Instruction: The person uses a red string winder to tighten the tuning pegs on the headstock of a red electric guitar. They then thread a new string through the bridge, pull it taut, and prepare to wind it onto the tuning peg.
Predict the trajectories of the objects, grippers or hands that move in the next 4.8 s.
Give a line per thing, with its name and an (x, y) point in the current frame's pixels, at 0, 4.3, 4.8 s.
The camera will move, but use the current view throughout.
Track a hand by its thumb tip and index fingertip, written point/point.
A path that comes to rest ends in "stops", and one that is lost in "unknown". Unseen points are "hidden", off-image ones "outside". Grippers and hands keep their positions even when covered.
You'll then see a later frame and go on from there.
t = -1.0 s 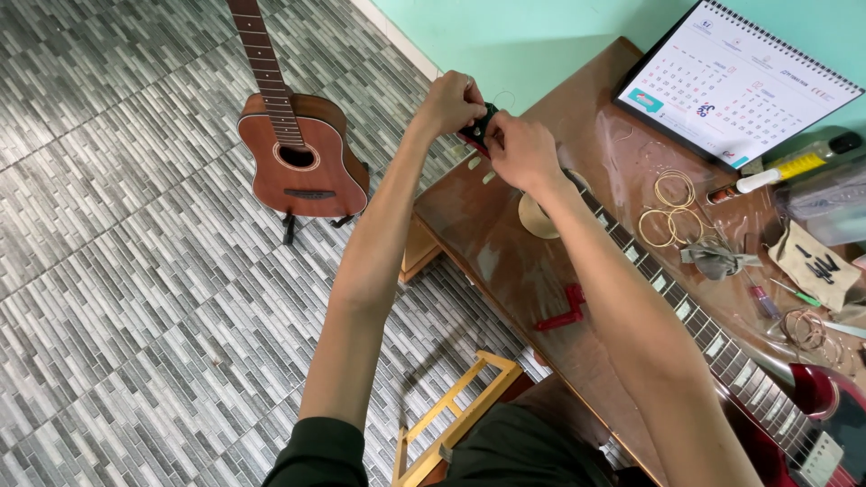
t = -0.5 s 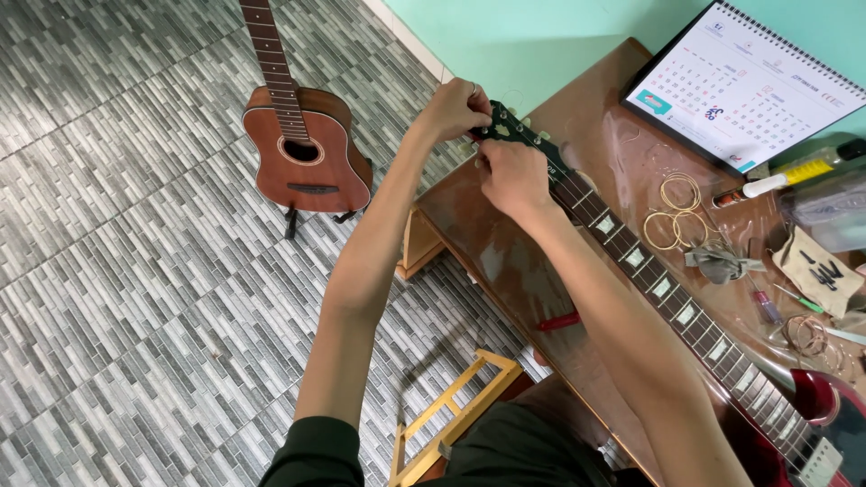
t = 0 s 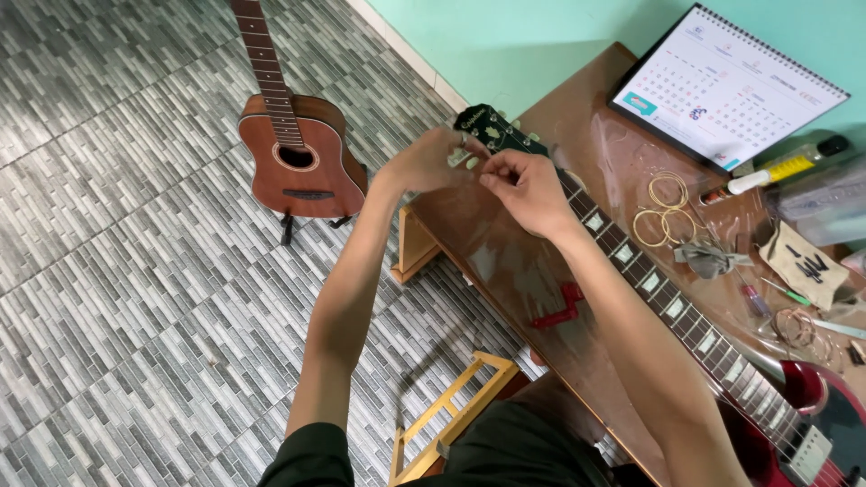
thin steel guitar string: (602, 241) (738, 424) (677, 418)
right hand: (485, 181)/(483, 176) outside outside

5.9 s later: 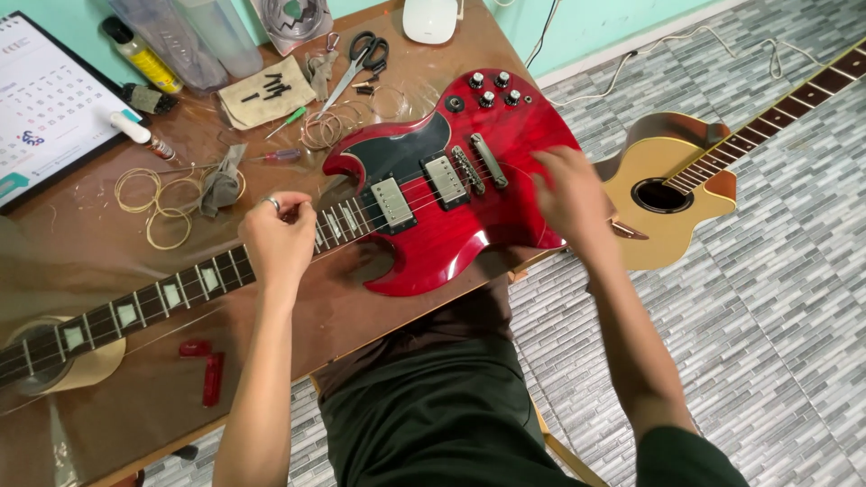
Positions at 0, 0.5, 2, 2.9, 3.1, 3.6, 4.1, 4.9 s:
thin steel guitar string: (372, 206) (518, 165) (494, 162) (497, 164) stops
left hand: (305, 211)/(309, 203) (339, 199)/(347, 194) (440, 175)/(449, 169) (469, 170)/(472, 172) (468, 168)/(472, 173) (474, 156)/(475, 171) (468, 166)/(472, 171) (468, 157)/(471, 168)
right hand: (537, 181)/(538, 161) (598, 199)/(597, 199) (507, 164)/(504, 162) (509, 164)/(502, 161) (510, 164)/(504, 162) stops

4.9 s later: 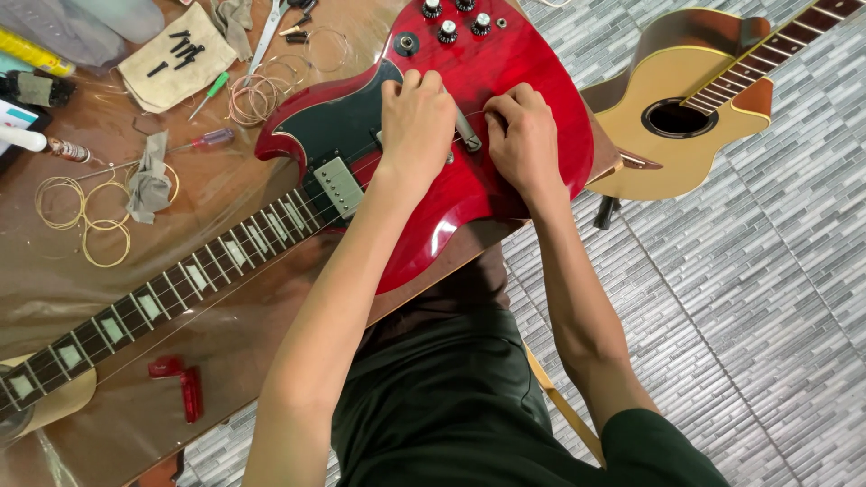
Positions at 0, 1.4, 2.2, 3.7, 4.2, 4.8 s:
thin steel guitar string: (476, 114) (463, 118) (467, 115) (525, 214) (532, 101) (555, 87)
left hand: (433, 110)/(439, 124) (431, 115)/(432, 126) (444, 119)/(444, 118) (485, 108)/(477, 70) (483, 120)/(505, 91) (519, 83)/(526, 91)
right hand: (491, 113)/(487, 111) (482, 112)/(472, 117) (488, 110)/(480, 114) (557, 85)/(548, 83) (557, 101)/(554, 98) (601, 79)/(593, 83)

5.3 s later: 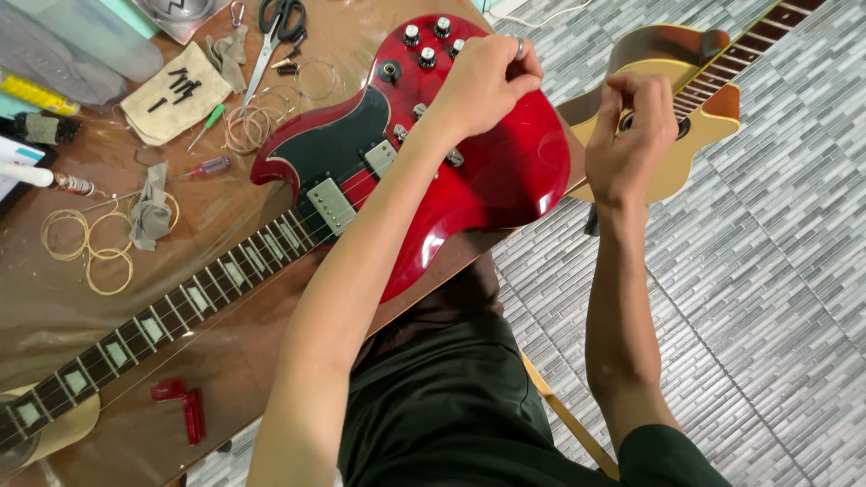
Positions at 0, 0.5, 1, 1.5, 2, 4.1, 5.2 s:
thin steel guitar string: (575, 92) (480, 267) (351, 414) (305, 430) (351, 377) outside (311, 485)
left hand: (537, 82)/(534, 93) (456, 253)/(464, 251) (335, 454)/(336, 446) (297, 468)/(288, 462) outside outside outside
right hand: (614, 87)/(604, 92) (470, 260)/(473, 229) (371, 412)/(381, 401) (326, 451)/(332, 434) (329, 456)/(322, 446) outside outside/(357, 477)

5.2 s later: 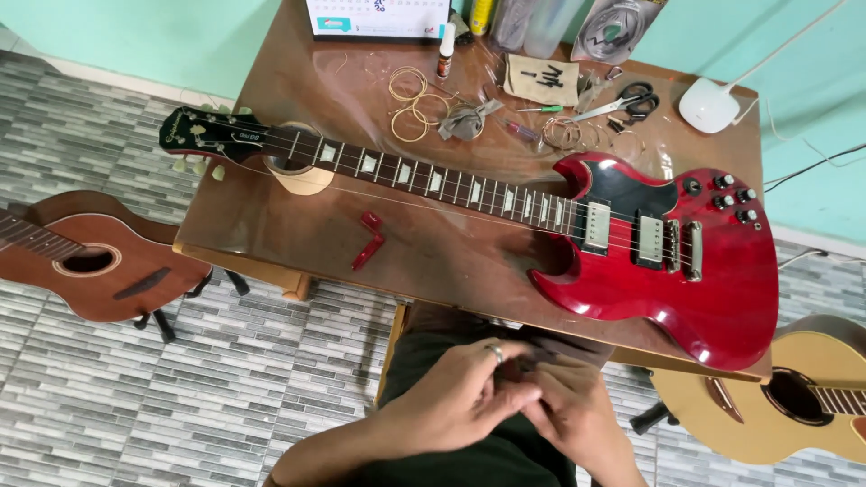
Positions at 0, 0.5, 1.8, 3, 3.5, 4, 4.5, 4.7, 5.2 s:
thin steel guitar string: (530, 368) (513, 350) (534, 359) (546, 333) (517, 329) (526, 319) (545, 331) (522, 351) (493, 355)
left hand: (534, 397)/(523, 378) (495, 346)/(503, 364) (530, 309)/(540, 330) (544, 336)/(548, 323) (488, 275)/(469, 309) (450, 253)/(470, 308) (547, 315)/(545, 331) (534, 337)/(526, 351) (451, 382)/(477, 386)
right hand: (514, 394)/(529, 397) (541, 388)/(543, 386) (564, 325)/(562, 336) (566, 304)/(556, 317) (542, 316)/(536, 334) (568, 315)/(556, 329) (567, 323)/(563, 339) (547, 333)/(542, 347) (516, 341)/(516, 347)

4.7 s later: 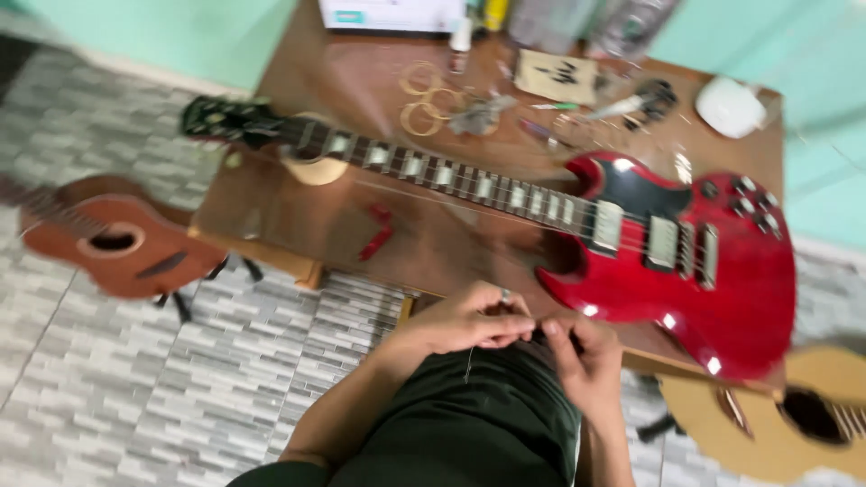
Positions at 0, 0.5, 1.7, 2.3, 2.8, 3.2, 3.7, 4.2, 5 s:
thin steel guitar string: (521, 338) (492, 342) (474, 302) (535, 301) (545, 305) (528, 301) (508, 300) (420, 297) (406, 291)
left hand: (533, 323)/(525, 338) (447, 364)/(473, 369) (453, 304)/(460, 294) (512, 281)/(509, 305) (538, 301)/(535, 299) (504, 270)/(519, 279) (475, 294)/(472, 289) (414, 285)/(418, 284) (368, 271)/(360, 300)
right hand: (548, 322)/(542, 336) (517, 330)/(517, 336) (496, 295)/(492, 304) (558, 302)/(552, 313) (571, 289)/(563, 294) (553, 288)/(548, 295) (524, 287)/(519, 297) (438, 279)/(443, 288) (472, 293)/(472, 296)

